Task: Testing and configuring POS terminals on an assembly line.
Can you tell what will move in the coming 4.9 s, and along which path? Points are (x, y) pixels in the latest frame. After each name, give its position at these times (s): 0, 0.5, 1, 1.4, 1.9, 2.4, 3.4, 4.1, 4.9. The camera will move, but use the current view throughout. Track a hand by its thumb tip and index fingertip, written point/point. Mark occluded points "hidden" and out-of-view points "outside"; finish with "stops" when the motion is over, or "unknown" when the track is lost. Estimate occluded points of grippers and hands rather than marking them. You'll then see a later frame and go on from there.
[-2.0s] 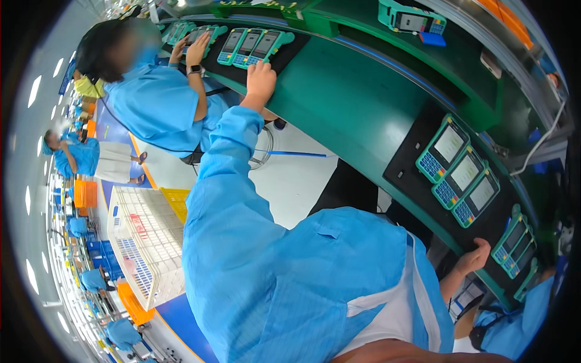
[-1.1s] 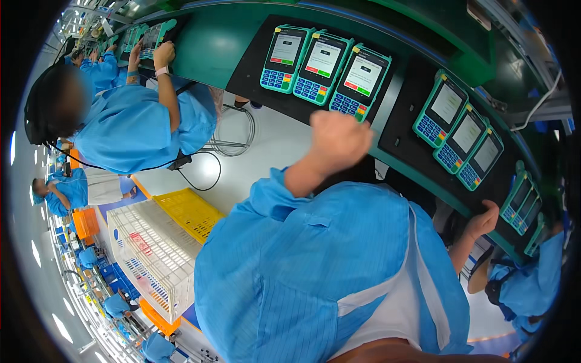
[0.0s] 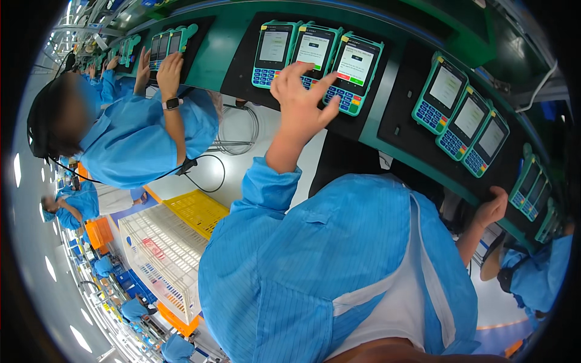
left hand: (336, 100)/(335, 78) (311, 74)/(304, 54) (297, 57)/(289, 42) (324, 66)/(319, 48) (352, 77)/(356, 56) outside (401, 344)/(412, 348) outside (291, 360)/outside

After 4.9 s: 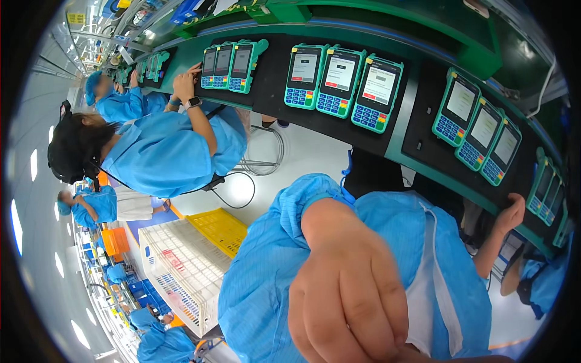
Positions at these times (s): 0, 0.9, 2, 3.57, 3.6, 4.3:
left hand: (329, 348)/outside (307, 83)/(295, 65) (345, 94)/(344, 76) (357, 45)/(357, 25) (355, 57)/(357, 40) (348, 113)/(350, 99)

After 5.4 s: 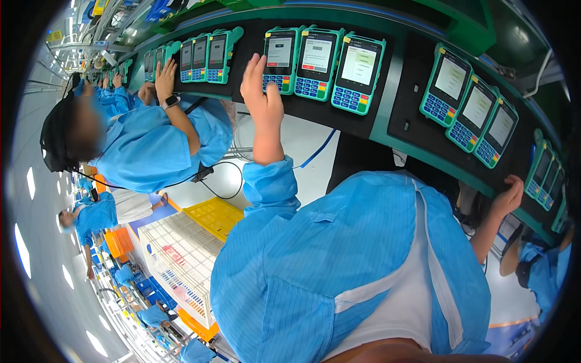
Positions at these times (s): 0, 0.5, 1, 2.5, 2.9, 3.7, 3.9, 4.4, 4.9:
black tray with three green POS terminals: (313, 68) (313, 68) (313, 68) (313, 68) (313, 68) (313, 68) (313, 68) (315, 65) (341, 68)
black tray with three green POS terminals: (470, 115) (470, 115) (470, 115) (470, 115) (470, 115) (470, 115) (470, 115) (470, 115) (484, 120)
left hand: (272, 79)/(268, 57) (280, 64)/(272, 47) (293, 88)/(267, 64) (263, 64)/(271, 44) (255, 67)/(253, 48) (222, 93)/(220, 91) (206, 75)/(213, 79) (249, 55)/(238, 51) (271, 60)/(261, 54)
right hand: (518, 182)/(511, 176) (518, 183)/(511, 176) (517, 183)/(511, 176) (518, 183)/(512, 176) (518, 184)/(511, 177) (515, 184)/(509, 180) (514, 185)/(508, 182) (515, 191)/(513, 184) (488, 171)/(496, 162)

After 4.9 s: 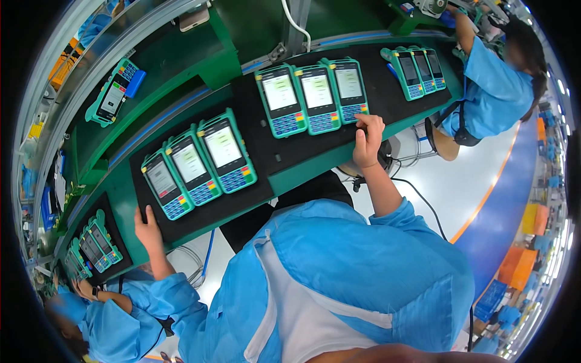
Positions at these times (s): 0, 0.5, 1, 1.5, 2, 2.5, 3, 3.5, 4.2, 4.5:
black tray with three green POS terminals: (194, 172) (245, 154) (231, 157) (216, 160) (216, 160) (216, 160) (216, 160) (216, 157) (255, 138) (290, 118)
black tray with three green POS terminals: (318, 102) (349, 92) (378, 79) (386, 82) stops
black tray with three green POS terminals: (100, 243) (100, 243) (100, 243) (100, 243) (105, 237) (115, 232) (127, 228) (130, 220) (150, 207) (168, 188)
left hand: (147, 206)/(137, 206) (194, 192)/(179, 188) (180, 202)/(169, 202) (129, 234)/(119, 237) (139, 244)/(130, 254) (152, 242)/(151, 242) (170, 243)/(159, 237) (109, 256)/(105, 255) (113, 235)/(111, 234) (124, 223)/(123, 222)
right hand: (356, 130)/(356, 116) (350, 127)/(352, 116) (387, 104)/(386, 96) (388, 101)/(387, 93) (389, 100)/(389, 93) (387, 103)/(387, 94) (354, 116)/(351, 110) (288, 122)/(280, 105) (324, 108)/(323, 87) (350, 89)/(342, 77)

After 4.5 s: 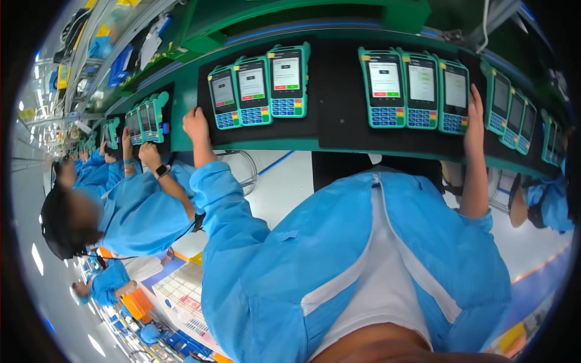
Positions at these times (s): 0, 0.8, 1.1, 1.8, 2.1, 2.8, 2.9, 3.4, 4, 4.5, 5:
left hand: (198, 108)/(196, 107) (376, 115)/(380, 98) (311, 106)/(308, 91) (271, 105)/(262, 95) (260, 107)/(249, 97) (242, 110)/(230, 101) (240, 110)/(228, 101) (234, 93)/(222, 83) (261, 90)/(252, 76) (293, 83)/(287, 67) (280, 39)/(258, 14)

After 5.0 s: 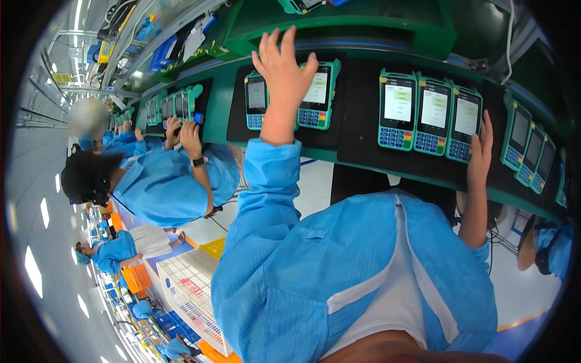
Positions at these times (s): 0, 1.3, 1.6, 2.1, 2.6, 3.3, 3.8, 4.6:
left hand: (312, 55)/(294, 29) (291, 15)/outside (286, 18)/outside (249, 93)/(231, 89) (263, 108)/(249, 94) unknown

